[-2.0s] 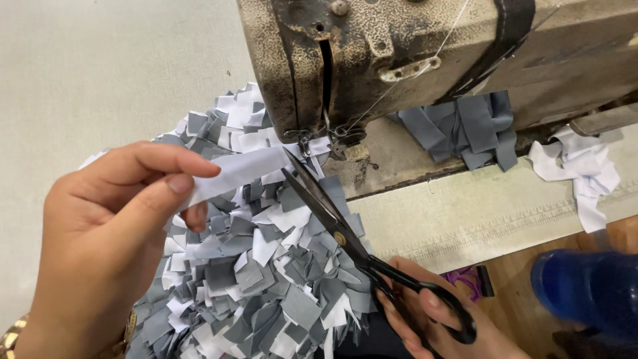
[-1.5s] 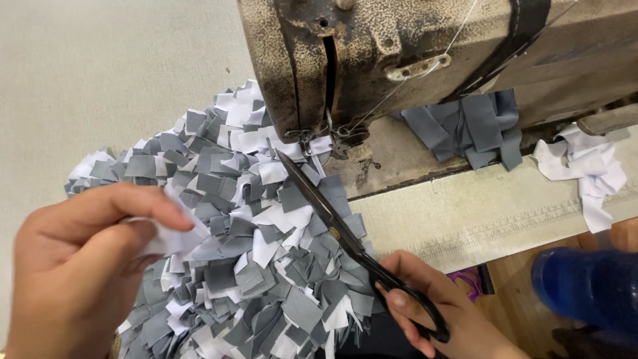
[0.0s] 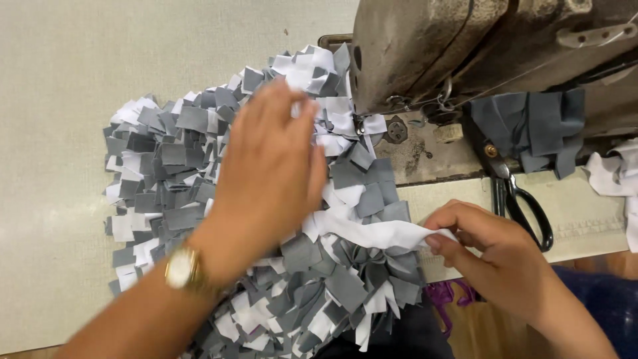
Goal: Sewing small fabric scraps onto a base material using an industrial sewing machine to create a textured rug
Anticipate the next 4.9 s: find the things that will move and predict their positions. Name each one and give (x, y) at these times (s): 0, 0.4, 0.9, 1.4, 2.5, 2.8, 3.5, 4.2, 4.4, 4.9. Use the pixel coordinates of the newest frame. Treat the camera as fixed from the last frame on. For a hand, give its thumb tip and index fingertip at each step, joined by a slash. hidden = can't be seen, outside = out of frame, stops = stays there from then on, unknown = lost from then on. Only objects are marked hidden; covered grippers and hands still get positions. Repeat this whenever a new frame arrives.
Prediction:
grey and white scrap rug: (264, 219) (262, 212) (265, 202) (268, 196) (283, 193) (278, 196) (292, 197) (264, 201) stops
white fabric strip: (374, 232) (371, 234) (371, 240) (361, 234) (378, 239) (370, 237) (395, 231) (368, 158) (361, 154) (351, 151)
left hand: (317, 149)/(314, 116) (325, 117)/(322, 72) (367, 201)/(389, 165) (340, 172)/(362, 135) (375, 175)/(397, 150) (352, 177)/(355, 156) (381, 190)/(388, 168) (352, 167)/(333, 184) (349, 156)/(323, 179) (333, 148)/(322, 143)
right hand: (433, 240)/(422, 242) (442, 237)/(417, 244) (399, 238)/(400, 247) (403, 239)/(401, 254) (410, 226)/(403, 227) (405, 225)/(399, 228) (423, 198)/(403, 200) (381, 149)/(393, 145) (374, 142)/(389, 142) (376, 138)/(410, 141)

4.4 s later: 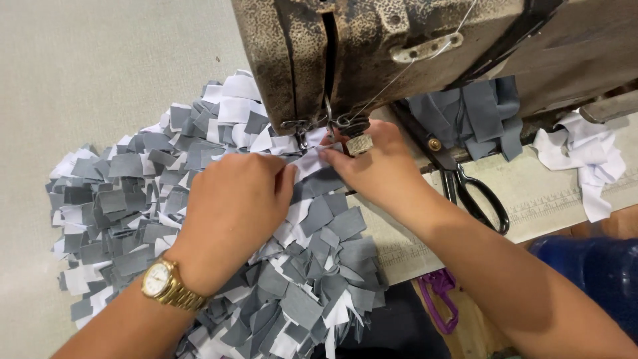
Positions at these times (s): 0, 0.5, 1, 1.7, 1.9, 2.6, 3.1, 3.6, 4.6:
black tailor's scissors: (448, 164) (448, 164) (448, 164) (448, 164) (448, 164) (448, 164) (448, 164) (448, 164) (454, 183)
grey and white scrap rug: (204, 229) (204, 229) (217, 226) (217, 225) (220, 224) (223, 226) (221, 224) (225, 226) (232, 228)
white fabric strip: (307, 165) (298, 163) (307, 158) (308, 156) (310, 154) (311, 147) (310, 146) (311, 142) (254, 158)
left hand: (290, 170)/(269, 196) (274, 165)/(262, 161) (294, 184)/(306, 163) (287, 181)/(303, 161) (302, 191)/(303, 162) (293, 176)/(303, 155) (291, 175)/(303, 155) (292, 172)/(303, 151) (244, 166)/(228, 172)
right hand: (321, 150)/(339, 147) (325, 145)/(360, 143) (333, 173)/(310, 155) (336, 174)/(320, 143) (336, 175)/(319, 143) (332, 172)/(316, 132) (332, 170)/(318, 131) (335, 165)/(317, 127) (475, 239)/(476, 214)

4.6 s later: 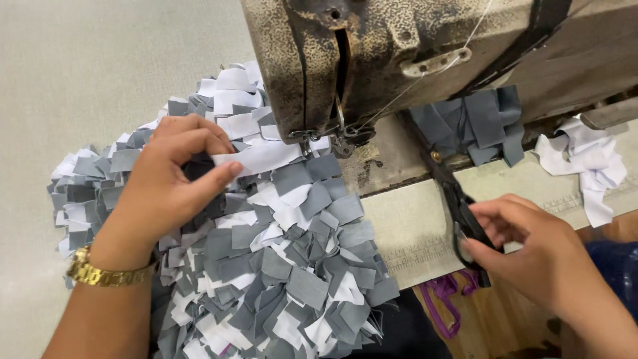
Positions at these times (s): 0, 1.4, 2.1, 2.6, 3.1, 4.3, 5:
black tailor's scissors: (451, 187) (424, 244) (442, 168) stops
grey and white scrap rug: (224, 229) (224, 229) (224, 229) (222, 217) (223, 227) (216, 227) (216, 227)
white fabric strip: (251, 160) (210, 197) (391, 290) (424, 256) (386, 211) (312, 161) (304, 163)
left hand: (241, 167)/(225, 173) (193, 189)/(182, 220) (380, 291)/(366, 304) (318, 187)/(346, 162) (296, 190)/(297, 180) (298, 165)/(283, 169) (290, 188)/(287, 173)
right hand: (470, 243)/(471, 218) (432, 287)/(442, 280) (416, 297)/(381, 226) (457, 267)/(423, 256) (370, 221)/(359, 216) (330, 163)/(330, 146) (323, 167)/(315, 153)

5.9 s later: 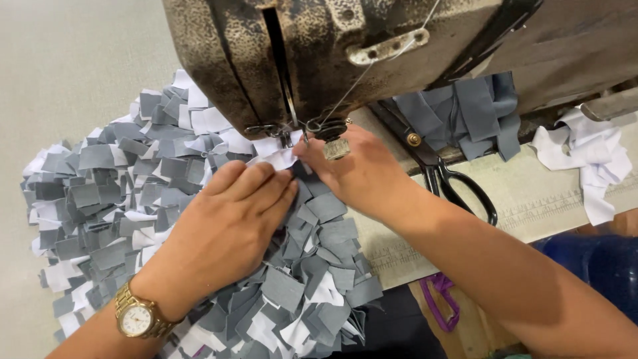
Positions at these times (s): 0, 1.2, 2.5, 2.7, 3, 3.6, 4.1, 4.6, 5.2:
grey and white scrap rug: (194, 224) (195, 227) (199, 229) (201, 231) (201, 228) (221, 242) (226, 229) (215, 238) (215, 238)
left hand: (282, 217)/(295, 179) (273, 209)/(282, 161) (268, 207)/(276, 155) (269, 209)/(278, 157) (269, 209)/(278, 158) (250, 168)/(228, 115) (224, 110)/(264, 70) (169, 189)/(149, 149) (167, 237)/(107, 171)
right hand: (318, 156)/(296, 142) (322, 167)/(296, 153) (323, 170)/(299, 138) (324, 174)/(301, 137) (328, 173)/(302, 142) (345, 171)/(355, 127) (383, 177)/(390, 168) (460, 229)/(461, 200) (558, 200)/(567, 174)

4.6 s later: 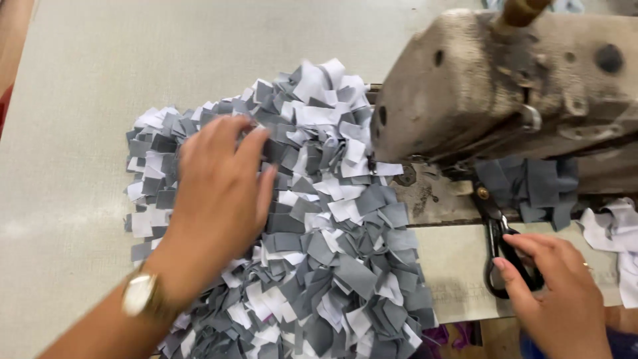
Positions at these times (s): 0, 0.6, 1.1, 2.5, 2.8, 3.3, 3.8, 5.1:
grey and white scrap rug: (279, 219) (279, 219) (276, 225) (335, 242) (335, 242) (335, 242) (335, 242) (298, 236)
long white fabric strip: (614, 227) (614, 227) (618, 217) outside (545, 334) (438, 236) (384, 258) (355, 273)
left hand: (272, 171)/(267, 134) (258, 213)/(229, 144) (375, 239)/(370, 207) (397, 253)/(388, 227) outside/(525, 297) (309, 263)/(314, 257) (163, 266)/(167, 257) (370, 223)/(372, 204)
right hand: (504, 264)/(508, 239) (591, 257)/(603, 236) (589, 243)/(592, 229) outside (509, 336)/(494, 307) (533, 215)/(533, 210) (546, 262)/(529, 252) (415, 259)/(418, 269)

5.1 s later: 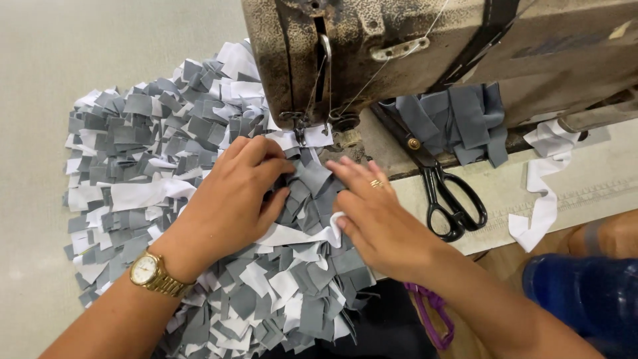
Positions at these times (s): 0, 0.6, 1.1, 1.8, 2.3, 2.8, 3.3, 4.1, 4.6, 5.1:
black tailor's scissors: (427, 163) (427, 163) (427, 163) (427, 163) (427, 163) (427, 163) (427, 163) (427, 163) (427, 163) (439, 182)
grey and white scrap rug: (209, 204) (210, 206) (209, 201) (209, 201) (211, 197) (212, 197) (216, 197) (213, 190) (214, 202) (218, 203)
long white fabric strip: (274, 235) (190, 204) (188, 199) (163, 190) (188, 193) (189, 191) (188, 188) (186, 186) (183, 190) (236, 170)
left hand: (289, 188)/(293, 169) (293, 203)/(308, 191) (293, 178)/(292, 201) (253, 156)/(244, 151) (307, 191)/(303, 160) (302, 191)/(298, 161) (299, 192)/(300, 155) (298, 190)/(299, 158) (298, 186)/(299, 152) (257, 155)/(239, 163)
right hand: (339, 218)/(346, 228) (350, 244)/(349, 247) (323, 168)/(323, 161) (311, 149)/(336, 151) (315, 154)/(326, 138) (321, 156)/(317, 154) (324, 158)/(318, 146) (332, 145)/(316, 142) (362, 167)/(368, 164) (457, 249)/(462, 226)

